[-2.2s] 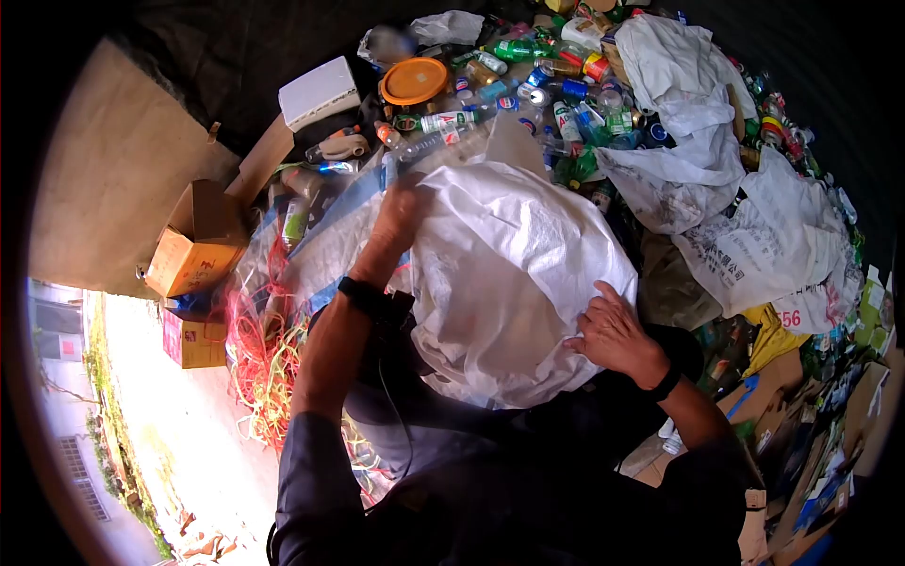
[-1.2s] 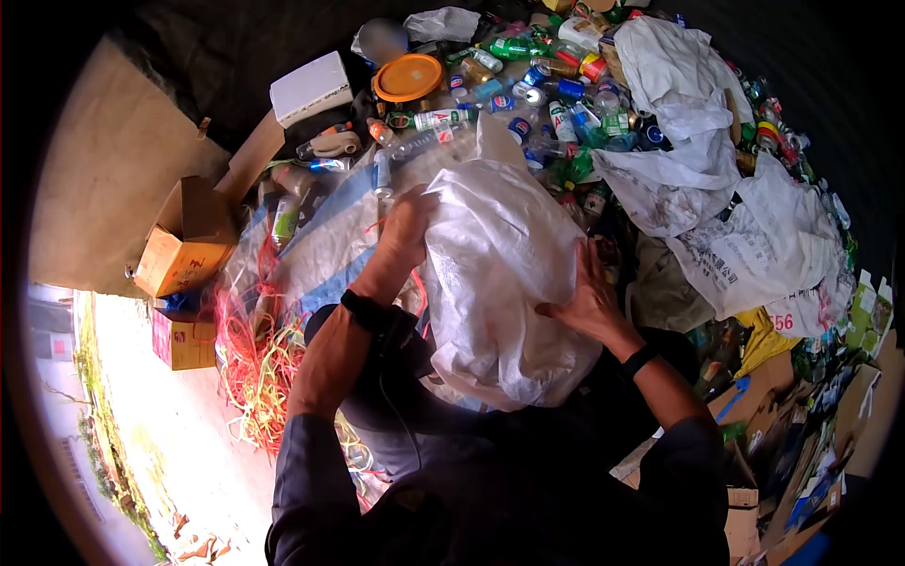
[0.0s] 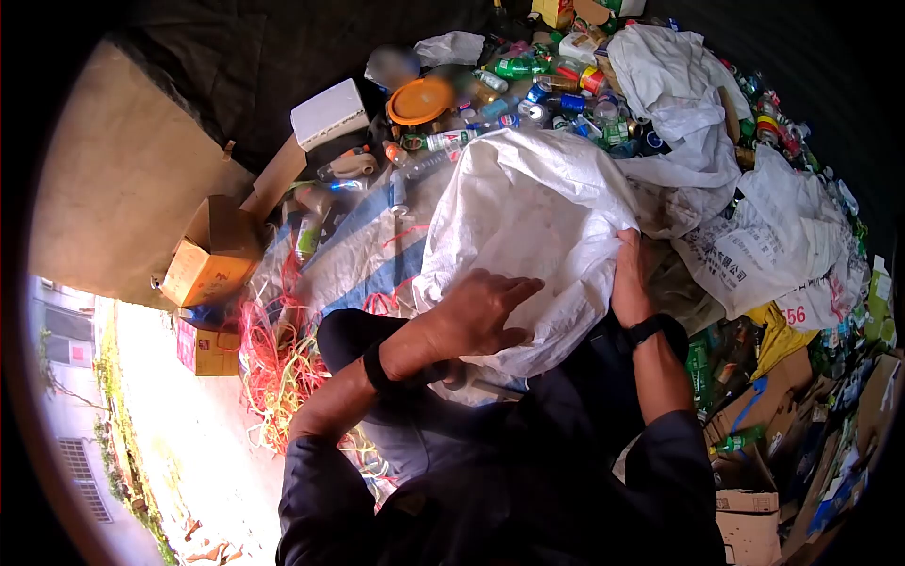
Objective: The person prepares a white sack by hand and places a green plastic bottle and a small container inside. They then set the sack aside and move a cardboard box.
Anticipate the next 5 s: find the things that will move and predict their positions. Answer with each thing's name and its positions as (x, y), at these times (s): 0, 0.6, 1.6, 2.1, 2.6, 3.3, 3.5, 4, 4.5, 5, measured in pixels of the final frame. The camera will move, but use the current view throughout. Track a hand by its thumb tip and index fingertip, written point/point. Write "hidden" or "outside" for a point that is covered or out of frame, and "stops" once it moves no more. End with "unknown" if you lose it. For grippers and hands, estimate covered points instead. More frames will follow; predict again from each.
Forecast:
white woven sack: (526, 248) (517, 226) (469, 137) (505, 149) (515, 177) (510, 260) (512, 264) (512, 274) (508, 252) (498, 241)
left hand: (524, 336)/(538, 282) (481, 359)/(482, 345) (425, 192)/(423, 167) (407, 175)/(418, 158) (441, 206)/(456, 195) (397, 204)/(388, 176) (445, 246)/(443, 188) (468, 248)/(484, 233) (434, 209)/(438, 197) (405, 198)/(403, 195)
right hand: (622, 232)/(615, 228) (612, 198)/(606, 186) (548, 213)/(525, 203) (507, 305)/(494, 280) (581, 183)/(607, 135) (622, 218)/(608, 211) (610, 215)/(597, 210) (590, 203)/(583, 209) (534, 319)/(533, 289) (567, 296)/(572, 279)

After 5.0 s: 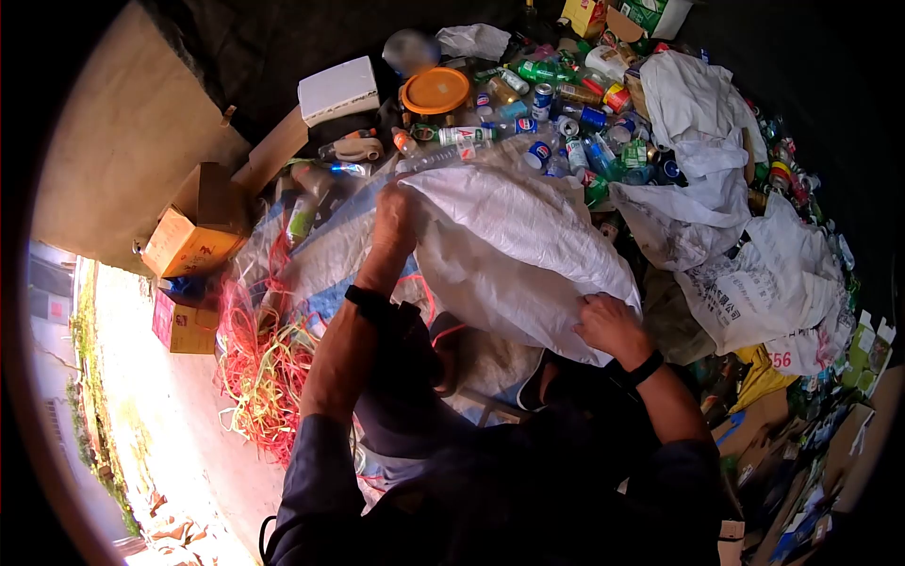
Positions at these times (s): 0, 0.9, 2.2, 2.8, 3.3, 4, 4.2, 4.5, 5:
white woven sack: (520, 262) (554, 265) (530, 248) (533, 249) (521, 249) (505, 281) (509, 275) (509, 293) (505, 289)
left hand: (426, 201)/(424, 198) (490, 205)/(496, 202) (429, 194)/(431, 167) (469, 225)/(426, 173) (430, 223)/(424, 192) (437, 232)/(441, 219) (456, 239)/(452, 197) (485, 254)/(480, 228) (447, 227)/(447, 222)
right hand: (580, 325)/(586, 307) (590, 236)/(620, 184) (640, 211)/(631, 211) (637, 208)/(627, 203) (611, 222)/(646, 179) (594, 229)/(585, 235) (580, 230)/(577, 230) (565, 241)/(568, 242) (540, 239)/(558, 208)

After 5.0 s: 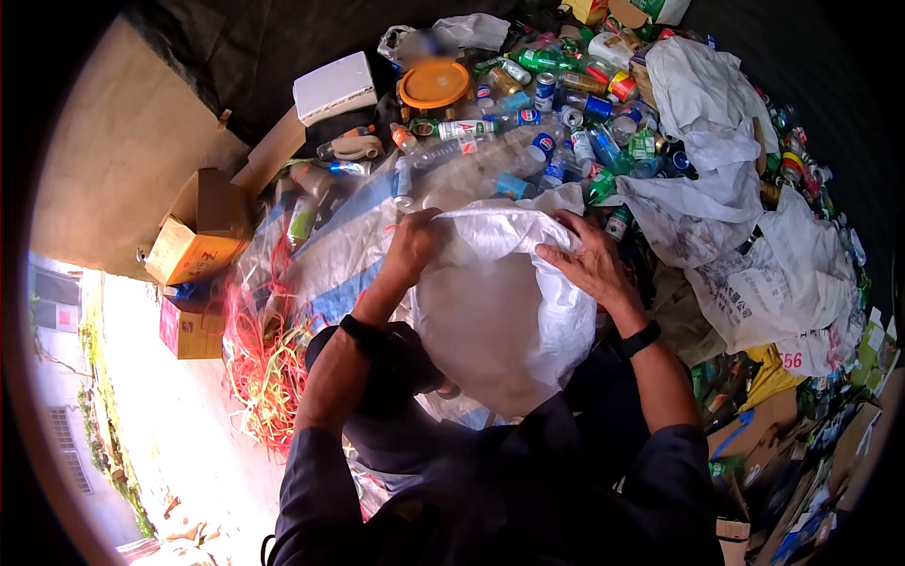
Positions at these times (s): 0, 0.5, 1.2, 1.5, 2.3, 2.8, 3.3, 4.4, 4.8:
white woven sack: (505, 300) (501, 292) (536, 324) (546, 333) (527, 288) (524, 275) (545, 233) (532, 263) (528, 287)
left hand: (443, 234)/(442, 229) (413, 213)/(417, 211) (499, 264)/(506, 215) (508, 256)/(520, 221) (462, 201)/(456, 181) (452, 205)/(447, 189) (448, 204)/(453, 184) (507, 241)/(513, 177) (476, 205)/(477, 192)
right hand: (541, 247)/(560, 212) (575, 248)/(564, 241) (565, 238)/(554, 253) (577, 231)/(560, 250) (604, 223)/(592, 220) (583, 254)/(625, 204) (629, 234)/(678, 210) (641, 231)/(634, 238) (617, 248)/(610, 254)

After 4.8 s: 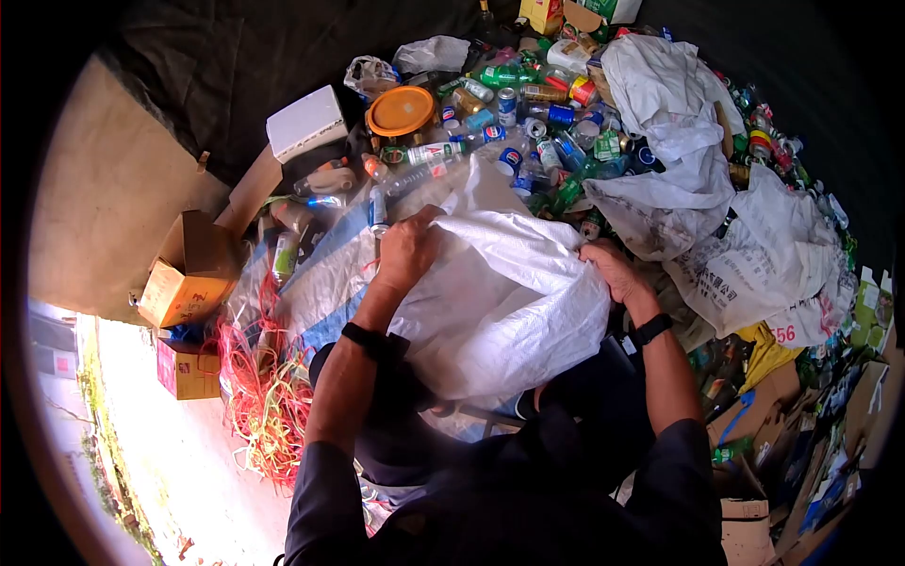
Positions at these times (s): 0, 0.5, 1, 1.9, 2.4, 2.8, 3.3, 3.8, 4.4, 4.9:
white woven sack: (498, 297) (494, 272) (490, 253) (499, 280) (499, 282) (503, 299) (506, 290) (506, 273) (502, 265) (518, 203)
left hand: (440, 226)/(440, 213) (416, 207)/(414, 198) (406, 229)/(411, 210) (423, 230)/(406, 205) (426, 233)/(415, 214) (507, 368)/(488, 371) (482, 359)/(479, 358) (441, 274)/(426, 234) (400, 259)/(392, 251) (272, 276)/(281, 266)
right hand: (581, 249)/(576, 256) (553, 246)/(605, 203) (585, 237)/(592, 217) (601, 213)/(592, 215) (594, 215)/(591, 238) (597, 203)/(595, 225) (604, 195)/(602, 215) (609, 191)/(602, 203) (636, 196)/(619, 177) (655, 189)/(633, 175)

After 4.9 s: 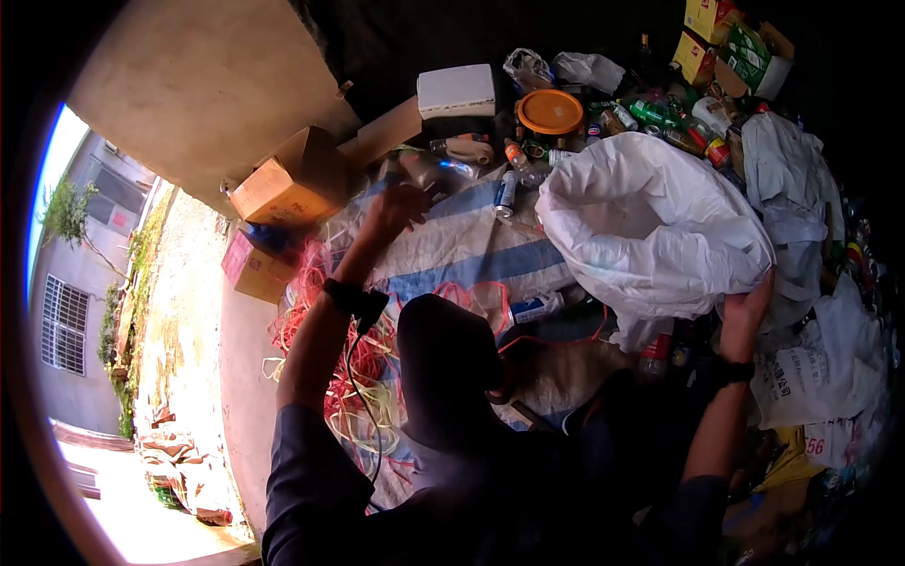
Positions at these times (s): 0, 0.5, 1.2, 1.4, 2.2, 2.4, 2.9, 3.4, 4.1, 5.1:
white woven sack: (653, 229) (668, 238) (679, 251) (671, 247) (679, 253) (671, 251) (619, 215) (499, 223) (527, 227) (545, 225)
clear plastic bottle with red label: (655, 347) (655, 347) (655, 347) (655, 347) (655, 347) (655, 347) (655, 347) (655, 347) (655, 347) (674, 305)
blue and silver drink can: (534, 307) (534, 307) (534, 307) (543, 304) (565, 200) (561, 184) hidden hidden hidden hidden
left hand: (419, 202)/(429, 198) (462, 342)/(460, 336) (528, 316)/(525, 298) (529, 317)/(521, 294) (550, 210)/(548, 216) (565, 207)/(573, 218) (507, 197)/(512, 189) (424, 254)/(426, 255) (451, 261)/(450, 256) (476, 245)/(472, 242)
right hand: (767, 257)/(752, 240) (775, 271)/(763, 262) (770, 282)/(786, 273) (739, 289)/(779, 261) (787, 275)/(780, 268) (781, 265)/(769, 253) (749, 233)/(731, 218) (709, 233)/(702, 231) (718, 282)/(714, 285) (659, 351)/(662, 346)

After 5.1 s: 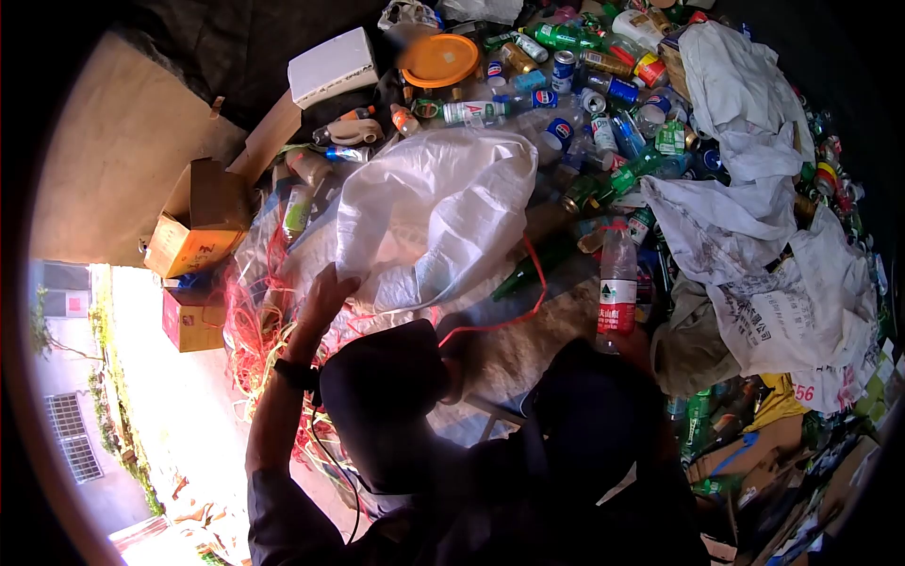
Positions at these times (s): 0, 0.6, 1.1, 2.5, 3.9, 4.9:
white woven sack: (433, 219) (450, 249) (464, 282) (495, 292) (422, 240) (442, 217)
clear plastic bottle with red label: (617, 287) (625, 488) hidden (436, 319) hidden hidden
olive cloth bag: (693, 340) (693, 340) (693, 340) (693, 340) (697, 347) (708, 399)
left hand: (353, 274)/(352, 266) (347, 246)/(353, 235) (382, 258)/(383, 246) (407, 266)/(409, 246) (336, 311)/(337, 299) (341, 251)/(345, 243)
right hand: (609, 330)/(612, 320) (707, 352)/(742, 311) (668, 397)/(690, 331) (507, 295)/(503, 285) (695, 359)/(722, 367) (737, 459)/(737, 446)

